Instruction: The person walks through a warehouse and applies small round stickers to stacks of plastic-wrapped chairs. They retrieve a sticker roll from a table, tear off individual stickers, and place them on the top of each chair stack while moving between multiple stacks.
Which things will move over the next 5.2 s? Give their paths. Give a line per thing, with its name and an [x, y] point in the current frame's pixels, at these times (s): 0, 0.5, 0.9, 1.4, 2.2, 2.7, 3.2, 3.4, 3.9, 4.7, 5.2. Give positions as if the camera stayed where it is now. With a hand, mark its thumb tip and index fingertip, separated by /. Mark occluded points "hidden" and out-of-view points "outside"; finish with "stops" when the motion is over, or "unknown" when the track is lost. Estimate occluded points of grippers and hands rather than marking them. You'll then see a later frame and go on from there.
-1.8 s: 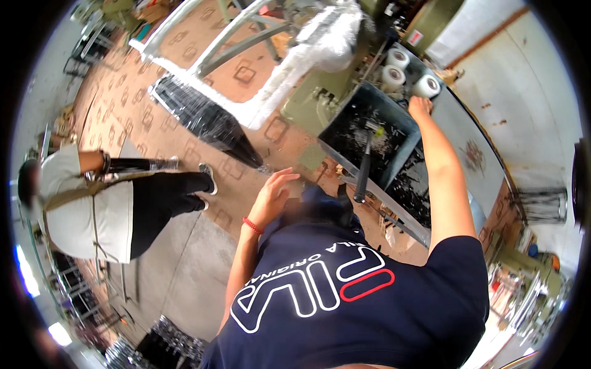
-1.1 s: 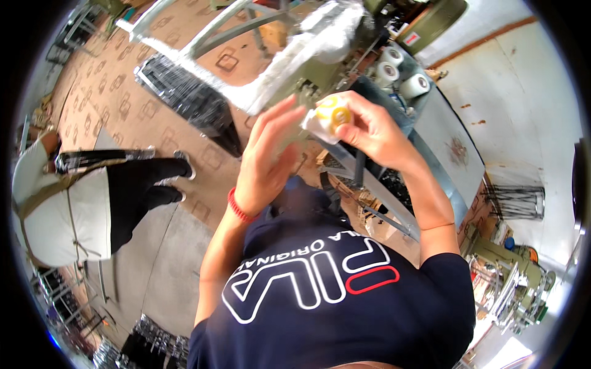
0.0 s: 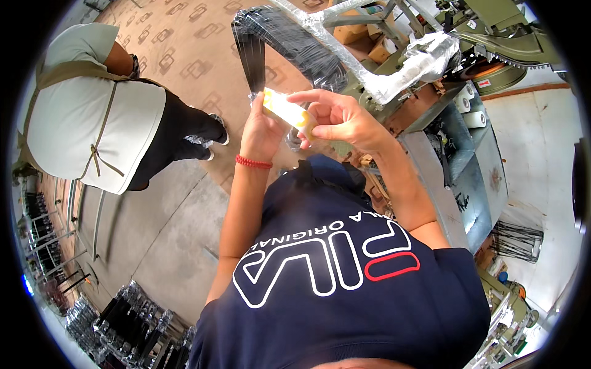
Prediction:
roll of yellow stickers: [286, 110] [280, 99] [285, 89] [230, 109] [132, 263] [91, 238] [76, 199] [70, 191] [69, 172] [64, 171] [67, 265]
round yellow sticker: hidden hidden hidden hidden hidden [84, 234] [59, 198] [56, 155] [109, 57] hidden hidden
left hand: [258, 94]/[279, 92] [251, 87]/[265, 85] [256, 90]/[267, 88] [210, 112]/[219, 101] [133, 265]/[133, 257] [96, 240]/[96, 232] [73, 200]/[74, 197] [67, 190]/[68, 187] [66, 173]/[67, 170] [63, 177]/[64, 173] [71, 270]/[71, 265]
right hand: [313, 135]/[290, 101] [309, 105]/[296, 98] [317, 83]/[316, 81] [296, 41]/[296, 29] [125, 256]/[121, 257] [83, 233]/[83, 234] [59, 195]/[58, 195] [55, 153]/[55, 153] [104, 60]/[107, 53] [66, 127]/[68, 125] [61, 261]/[62, 266]

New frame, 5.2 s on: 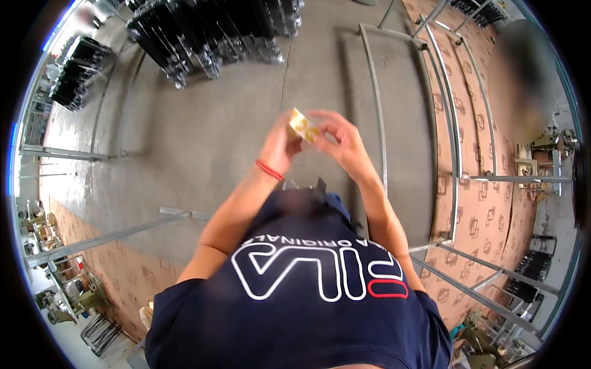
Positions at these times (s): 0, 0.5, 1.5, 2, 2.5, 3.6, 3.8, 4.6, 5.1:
roll of yellow stickers: [301, 126] [272, 45] outside [216, 2] outside [156, 14] [153, 13] [145, 22] [149, 11]
left hand: [289, 114]/[302, 119] [261, 41]/[269, 44] outside [205, 2]/[211, 2] outside [148, 15]/[153, 15] [148, 13]/[151, 12] [139, 24]/[143, 22] [142, 14]/[146, 12]
right hand: [316, 141]/[311, 117] [279, 46]/[271, 40] outside outside outside outside outside [151, 5]/outside outside

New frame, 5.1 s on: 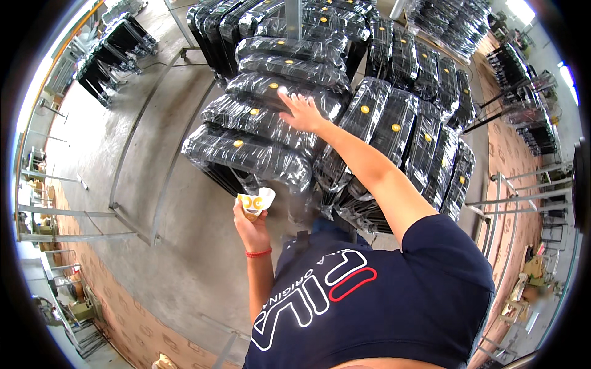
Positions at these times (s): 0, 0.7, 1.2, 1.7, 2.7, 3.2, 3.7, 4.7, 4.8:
roll of yellow stickers: [254, 203] [289, 196] [348, 218] [447, 247] [471, 112] [468, 108] [422, 58] [385, 42] [385, 42]
round yellow sticker: [283, 90] [309, 45] [403, 114] [503, 216] [515, 131] [450, 55] [440, 45] [384, 16] [376, 7]
left hand: [236, 201]/[246, 197] [273, 193]/[279, 191] [338, 212]/[342, 208] [444, 233]/[447, 238] [471, 105]/[458, 97] [465, 102]/[455, 100] [421, 51]/[410, 52] [380, 34]/[368, 41] [380, 34]/[367, 42]
right hand: [277, 118]/[277, 94] [302, 60]/[304, 45] [409, 151]/[398, 115] [502, 229]/[502, 217] [516, 146]/[514, 132] [456, 71]/[452, 57] [450, 53]/[437, 44] [400, 23]/[385, 17] [391, 16]/[377, 8]

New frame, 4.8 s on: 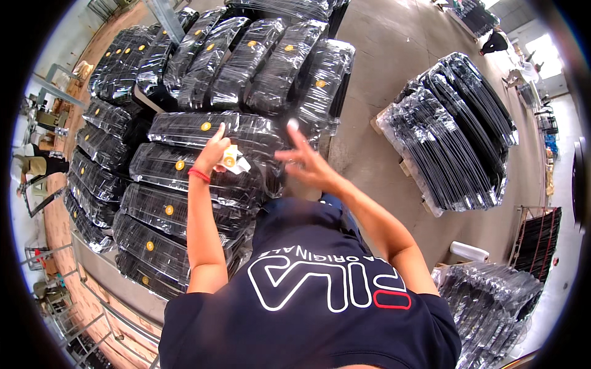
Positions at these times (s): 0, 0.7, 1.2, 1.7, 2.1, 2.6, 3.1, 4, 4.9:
roll of yellow stickers: [232, 160] [279, 91] [304, 108] [251, 56] [241, 74] [247, 56] [324, 11] [347, 7] [355, 5]
round yellow sticker: [293, 125] [313, 103] [259, 25] [246, 39] [216, 16] outside outside outside outside
left hand: [227, 142]/[220, 126] [271, 73]/[250, 64] [290, 93]/[262, 83] [236, 44]/[209, 44] [227, 62]/[201, 64] [236, 43]/[210, 42] [311, 1]/outside outside outside
right hand: [288, 167]/[291, 126] [333, 130]/[319, 101] [273, 52]/[261, 25] [260, 60]/[246, 36] [230, 36]/[216, 15] [257, 11]/outside outside outside outside

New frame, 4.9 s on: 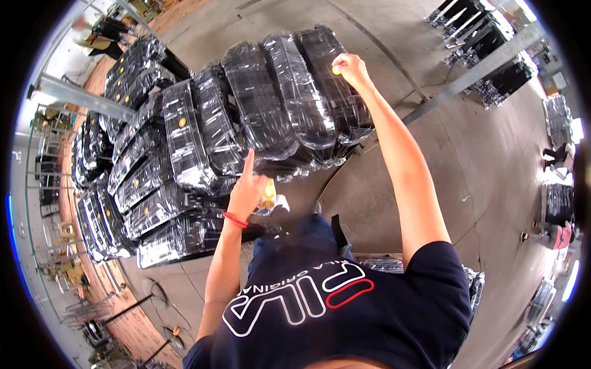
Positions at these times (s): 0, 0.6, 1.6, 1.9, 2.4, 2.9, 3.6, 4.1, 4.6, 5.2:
roll of yellow stickers: [269, 195] [258, 167] [250, 173] [242, 170] [232, 176] [239, 176] [210, 184] [199, 198] [200, 204] [222, 208]
round yellow sticker: hidden hidden [282, 105] [299, 80] [289, 83] stops
round yellow sticker: hidden hidden hidden hidden [228, 170] [231, 135] [252, 96] stops
round yellow sticker: hidden hidden hidden hidden hidden hidden [202, 178] [186, 167] [198, 140] [212, 115]
left hand: [261, 178]/[249, 150] [242, 155]/[255, 150] [237, 164]/[247, 167] [229, 162]/[240, 164] [217, 166]/[230, 166] [222, 170]/[235, 172] [197, 178]/[209, 175] [187, 195]/[197, 193] [186, 204]/[200, 199] [203, 198]/[227, 203]
right hand: [336, 69]/[334, 65] [284, 118]/[281, 113] [285, 102]/[282, 100] [296, 78]/[305, 64] [229, 174]/[223, 168] [233, 131]/[230, 128] [203, 180]/[201, 175] [190, 161]/[190, 158] [219, 107]/[212, 100] [333, 98]/[352, 82]

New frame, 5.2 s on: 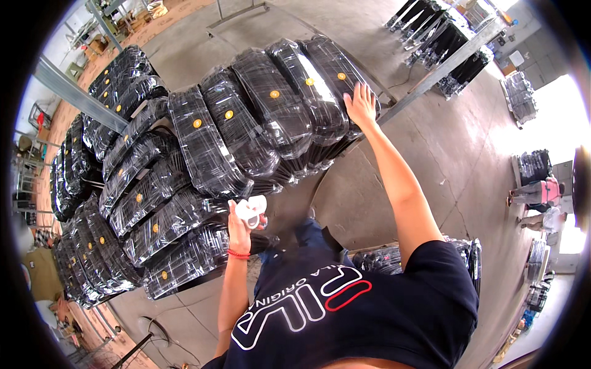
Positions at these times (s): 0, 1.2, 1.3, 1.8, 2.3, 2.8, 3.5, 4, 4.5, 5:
roll of yellow stickers: [249, 209] [218, 246] [217, 261] [191, 286] [195, 264] [170, 224] [153, 154] [158, 156] stops
left hand: [228, 202]/[253, 204] [225, 245]/[220, 232] [224, 263]/[221, 250] [190, 283]/[185, 275] [180, 242]/[162, 226] [160, 218]/[144, 205] [140, 146]/[130, 143] [143, 150]/[138, 147] stops
right hand: [339, 95]/[351, 82] [227, 188]/[218, 166] [212, 209]/[199, 187] [183, 250]/[165, 234] [154, 200]/[143, 186] [139, 186]/[129, 166] [134, 119]/[134, 109] [118, 106]/[119, 94] [116, 98]/[117, 85] [109, 92]/[110, 78]

